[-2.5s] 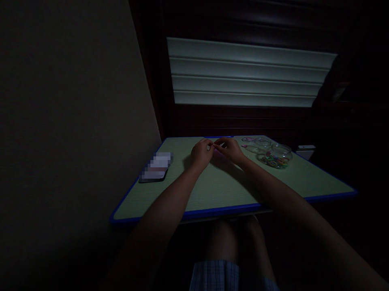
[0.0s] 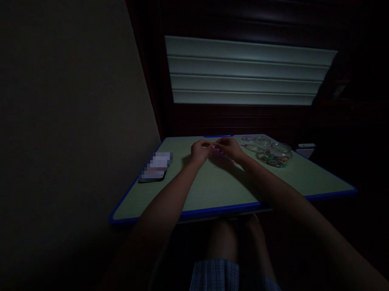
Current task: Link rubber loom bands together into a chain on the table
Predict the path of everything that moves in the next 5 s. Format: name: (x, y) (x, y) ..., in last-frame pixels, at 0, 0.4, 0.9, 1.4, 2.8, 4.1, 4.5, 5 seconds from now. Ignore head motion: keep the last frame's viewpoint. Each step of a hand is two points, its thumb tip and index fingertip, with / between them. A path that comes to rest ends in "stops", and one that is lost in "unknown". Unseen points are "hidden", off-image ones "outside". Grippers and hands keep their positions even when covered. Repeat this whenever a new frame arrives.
left hand: (213, 145)/(212, 145) (214, 146)/(212, 145) (214, 151)/(216, 150) (214, 154)/(214, 155) (215, 154)/(214, 154) (214, 153)/(214, 153) (212, 150)/(211, 151) (211, 150)/(211, 152)
right hand: (214, 144)/(215, 146) (214, 144)/(215, 146) (220, 148)/(218, 148) (247, 138)/(247, 138) (281, 132)/(281, 135) (236, 146)/(234, 148) (232, 145)/(230, 145) (230, 147)/(229, 148)

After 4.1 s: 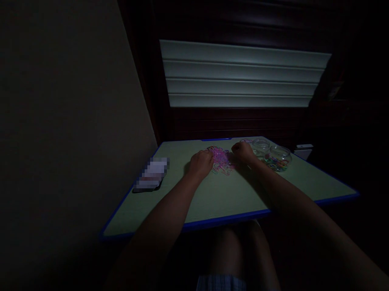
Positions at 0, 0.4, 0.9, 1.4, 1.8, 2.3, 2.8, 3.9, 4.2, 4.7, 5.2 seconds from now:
small linked loom band piece: hidden hidden hidden hidden (228, 143) (219, 151) (215, 151) stops
left hand: (213, 158)/(212, 159) (210, 155)/(210, 156) (210, 155)/(209, 157) (211, 156)/(210, 157) (212, 154)/(213, 156) (208, 152)/(209, 153) (210, 152)/(211, 153) (210, 151)/(210, 151) (210, 152)/(211, 152) (211, 153)/(212, 153) (214, 152)/(213, 153)
right hand: (234, 150)/(232, 152) (230, 149)/(228, 149) (229, 151)/(228, 152) (231, 149)/(229, 150) (230, 142)/(228, 144) (222, 152)/(219, 152) (219, 152)/(217, 151) (216, 148)/(214, 148) (214, 151)/(212, 148) (215, 154)/(213, 152) (216, 149)/(215, 150)

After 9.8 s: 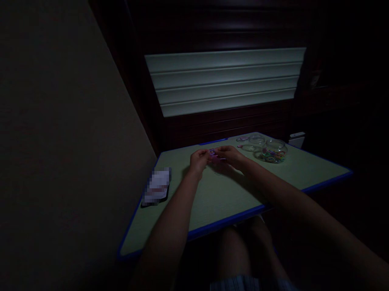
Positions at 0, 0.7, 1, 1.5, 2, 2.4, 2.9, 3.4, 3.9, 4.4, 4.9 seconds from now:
left hand: (210, 152)/(210, 151) (214, 153)/(212, 154) (214, 155)/(213, 155) (213, 161)/(216, 160) (214, 161)/(216, 162) (214, 162)/(215, 162) (215, 162)/(215, 162) (214, 162)/(215, 162) (214, 162)/(215, 162) (213, 161)/(214, 162) (210, 161)/(211, 162)

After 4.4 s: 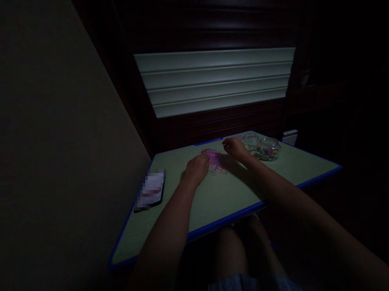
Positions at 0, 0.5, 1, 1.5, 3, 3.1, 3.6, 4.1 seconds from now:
left hand: (208, 161)/(209, 162) (205, 161)/(206, 162) (203, 162)/(205, 162) (203, 161)/(204, 162) (207, 154)/(210, 154) stops
right hand: (225, 146)/(221, 144) (220, 147)/(215, 145) (219, 151)/(213, 150) (218, 150)/(215, 151) (211, 155)/(210, 156) (210, 155)/(210, 157) (210, 155)/(210, 156) (211, 152)/(210, 151)

